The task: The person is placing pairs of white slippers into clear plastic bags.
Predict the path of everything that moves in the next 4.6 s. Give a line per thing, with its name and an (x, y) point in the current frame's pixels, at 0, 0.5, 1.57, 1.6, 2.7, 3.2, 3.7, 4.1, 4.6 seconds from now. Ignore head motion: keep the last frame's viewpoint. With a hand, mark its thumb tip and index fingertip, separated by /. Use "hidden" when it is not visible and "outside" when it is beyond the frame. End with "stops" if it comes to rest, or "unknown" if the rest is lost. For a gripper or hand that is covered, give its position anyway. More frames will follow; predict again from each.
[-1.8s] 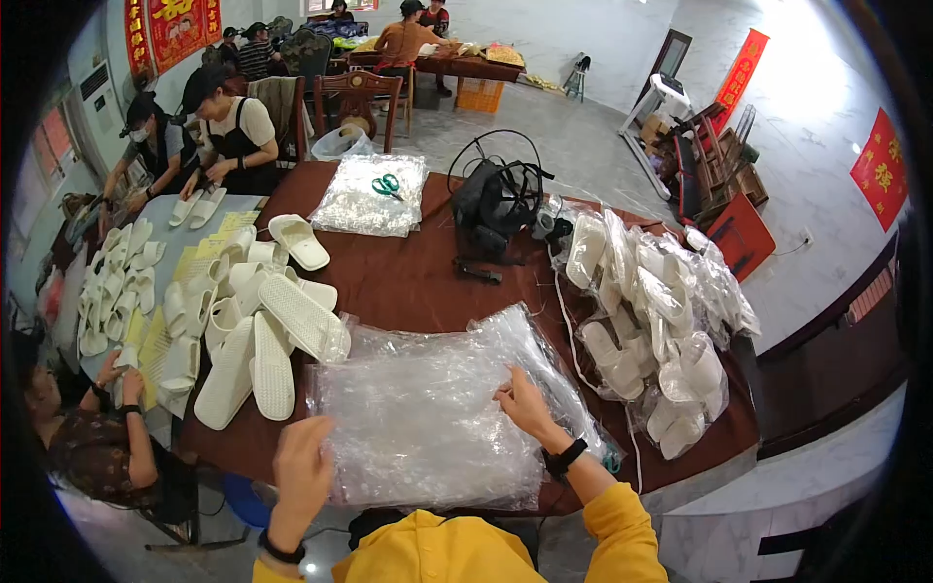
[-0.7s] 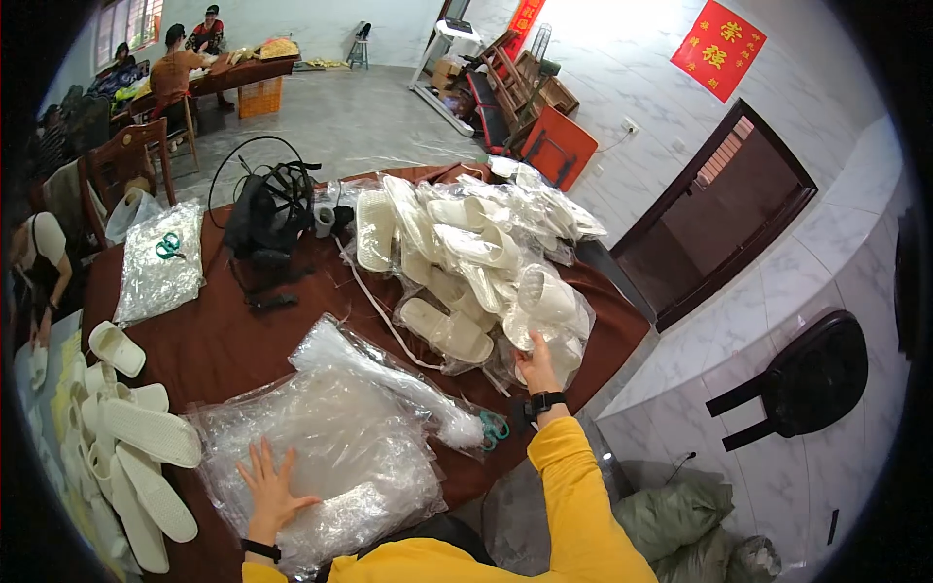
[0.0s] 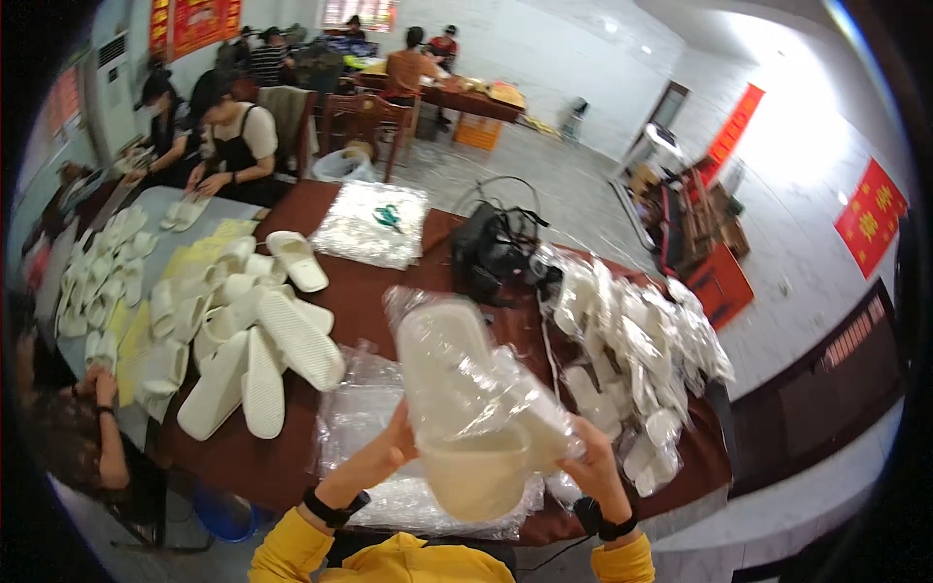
clear plastic bag: (474, 396) (312, 347) (274, 192) (288, 225) (432, 445) (423, 454) stops
clear plastic bag: (595, 399) (595, 399) (595, 399) (595, 399) (595, 399) (597, 403) (540, 411) (344, 383) (169, 192)
white slipper: (459, 408) (298, 349) (238, 282) stops
white slipper: (536, 415) (398, 355) (226, 338) stops
white slipper: (589, 399) (589, 399) (589, 399) (589, 399) (589, 399) (590, 404) (548, 438) (365, 415) (246, 336)
white slipper: (617, 389) (617, 389) (617, 389) (617, 389) (617, 389) (617, 396) (552, 375) (321, 336) (203, 286)
left hand: (406, 446)/(422, 401) (301, 370)/(296, 343) (294, 257)/(319, 222) (330, 322)/(356, 289) (413, 520)/(419, 475) (412, 525)/(419, 479) (412, 454)/(427, 442) (262, 351)/(278, 348) (150, 159)/(151, 146)
right hand: (554, 460)/(560, 417) (444, 412)/(421, 374) (506, 457)/(505, 424) (510, 455)/(512, 417) (554, 439)/(561, 421) (609, 422)/(605, 422) (626, 443)/(623, 430) (461, 417)/(453, 397) (502, 454)/(490, 445)

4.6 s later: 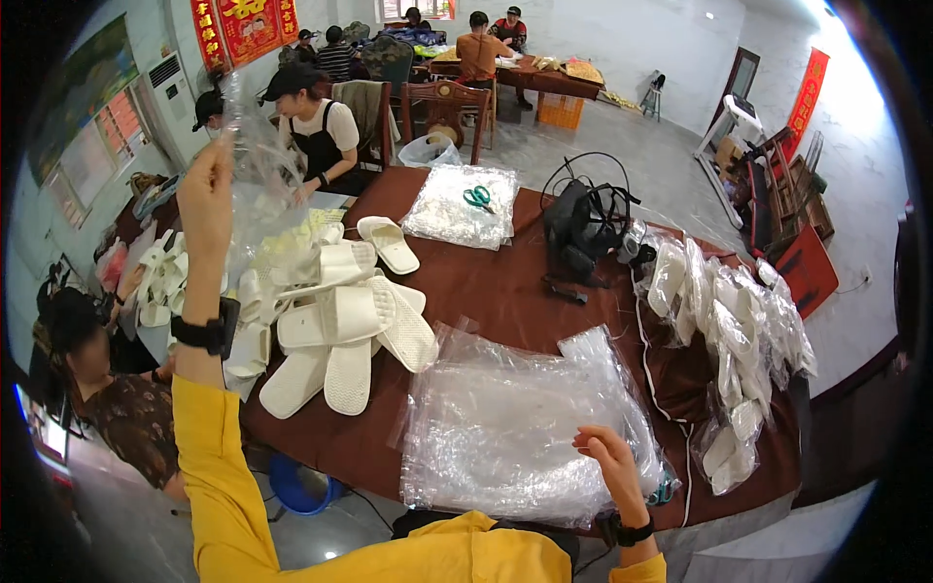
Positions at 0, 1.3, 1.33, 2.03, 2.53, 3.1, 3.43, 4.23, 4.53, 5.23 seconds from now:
clear plastic bag: (259, 182) (517, 428) (521, 425) (512, 431) stops
white slipper: (329, 268) (329, 268) (329, 268) (329, 268) (397, 295) (517, 417) (516, 412) (468, 407) (477, 412) (481, 409)
white slipper: (335, 316) (335, 316) (335, 316) (333, 311) (355, 307) (539, 477) (531, 478) (506, 431) (532, 443) (539, 436)
left hand: (236, 153)/(236, 142) (515, 489)/(539, 445) (516, 490)/(540, 447) (336, 306)/(311, 288) (303, 290)/(315, 266) (504, 498)/(521, 470) (518, 455)/(519, 432) (476, 421)/(470, 409) (479, 445)/(468, 421) (515, 429)/(494, 426)
right hand: (591, 440)/(580, 430) (546, 499)/(548, 446) (543, 501)/(545, 449) (532, 501)/(536, 447) (532, 500)/(538, 443) (536, 478)/(540, 444) (554, 461)/(552, 434) (543, 478)/(554, 440) (673, 504)/(674, 500) (660, 509)/(658, 510)

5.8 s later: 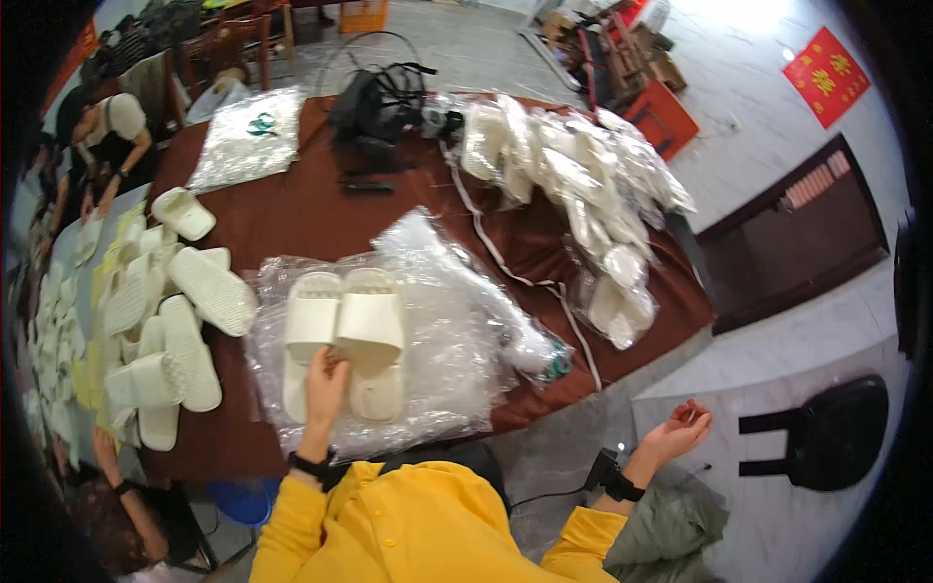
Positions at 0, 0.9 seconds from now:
left hand: (343, 362)/(338, 350) (354, 448)/(347, 442)
right hand: (713, 416)/(707, 407) (564, 362)/(575, 350)

